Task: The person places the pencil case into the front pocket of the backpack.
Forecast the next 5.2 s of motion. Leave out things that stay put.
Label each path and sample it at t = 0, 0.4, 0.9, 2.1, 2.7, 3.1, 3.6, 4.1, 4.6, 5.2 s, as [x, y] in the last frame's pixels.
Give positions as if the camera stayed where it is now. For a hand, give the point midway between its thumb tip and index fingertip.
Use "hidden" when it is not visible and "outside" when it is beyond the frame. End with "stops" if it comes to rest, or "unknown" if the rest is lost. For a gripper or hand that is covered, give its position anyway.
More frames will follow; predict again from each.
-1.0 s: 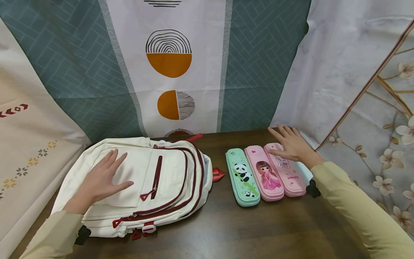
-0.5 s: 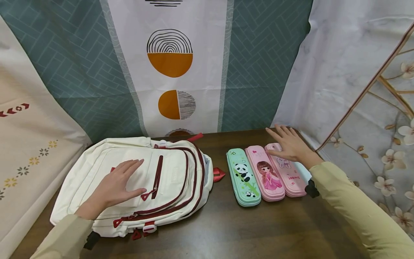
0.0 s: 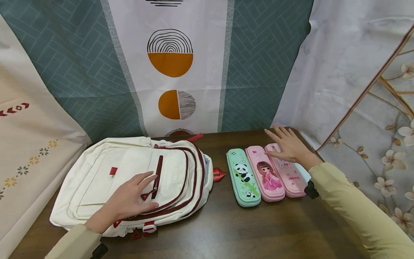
left hand: [155, 190] [159, 200] [157, 204] [159, 205] [159, 203] [157, 202] [153, 204] [145, 198] [128, 193] [117, 193]
right hand: [265, 142] [263, 143] [257, 149] [245, 162] [246, 165] unknown

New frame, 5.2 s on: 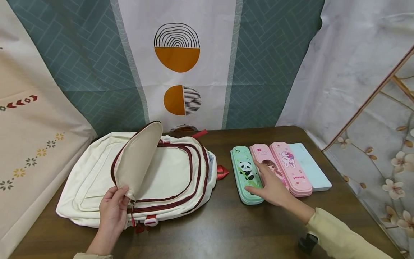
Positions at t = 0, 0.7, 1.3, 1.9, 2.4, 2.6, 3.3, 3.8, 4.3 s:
green panda pencil case: [247, 174] [247, 174] [246, 174] [245, 174] [243, 173] [242, 173] [241, 173] [244, 169] [248, 158]
left hand: [122, 186] [127, 190] [129, 191] [128, 189] [125, 184] stops
right hand: [248, 174] [249, 184] [249, 186] [246, 184] [247, 183] [247, 183] [249, 182] [252, 178] [257, 167]

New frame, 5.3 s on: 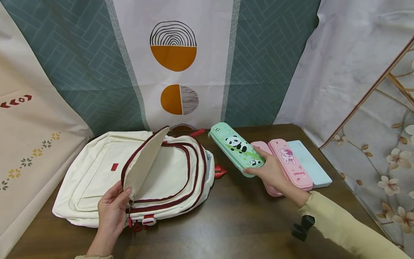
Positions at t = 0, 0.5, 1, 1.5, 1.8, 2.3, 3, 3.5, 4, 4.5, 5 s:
green panda pencil case: [237, 149] [219, 153] [205, 161] [189, 169] [182, 172] [175, 173] [160, 176] [154, 178] stops
right hand: [247, 157] [230, 160] [218, 166] [204, 171] [198, 172] [191, 171] [176, 172] [167, 175] [168, 176] [178, 172] [176, 177]

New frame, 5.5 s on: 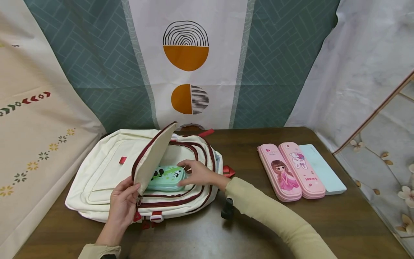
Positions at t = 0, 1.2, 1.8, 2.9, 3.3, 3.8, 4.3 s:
right hand: [175, 176] [166, 176] [182, 165] [259, 158] [274, 166] [282, 176] [281, 182]

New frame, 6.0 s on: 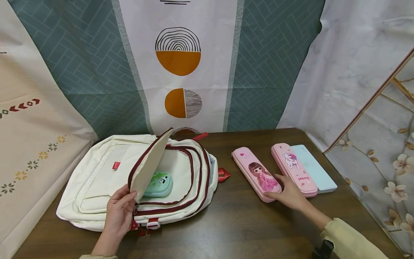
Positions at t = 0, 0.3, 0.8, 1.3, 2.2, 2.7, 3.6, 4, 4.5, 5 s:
pink princess pencil case: [257, 173] [257, 174] [257, 173] [258, 172] [249, 157] [228, 153] [187, 161] [181, 161] [172, 161] [169, 162]
right hand: [269, 184] [269, 185] [268, 185] [269, 183] [262, 167] [241, 160] [204, 162] [197, 160] [186, 161] [181, 162]

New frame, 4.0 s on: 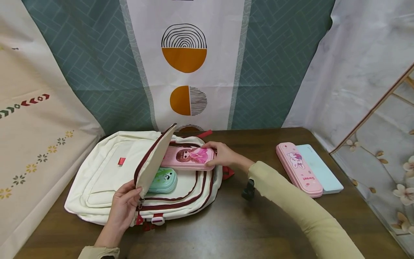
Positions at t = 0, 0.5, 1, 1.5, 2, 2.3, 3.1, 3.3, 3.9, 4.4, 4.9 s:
pink princess pencil case: [185, 158] [177, 158] [173, 159] [174, 160] [175, 161] [174, 160] [169, 160] stops
right hand: [201, 157] [190, 158] [185, 159] [190, 160] [192, 162] [190, 160] [177, 160] [176, 160] [173, 161] [178, 157] [201, 150]

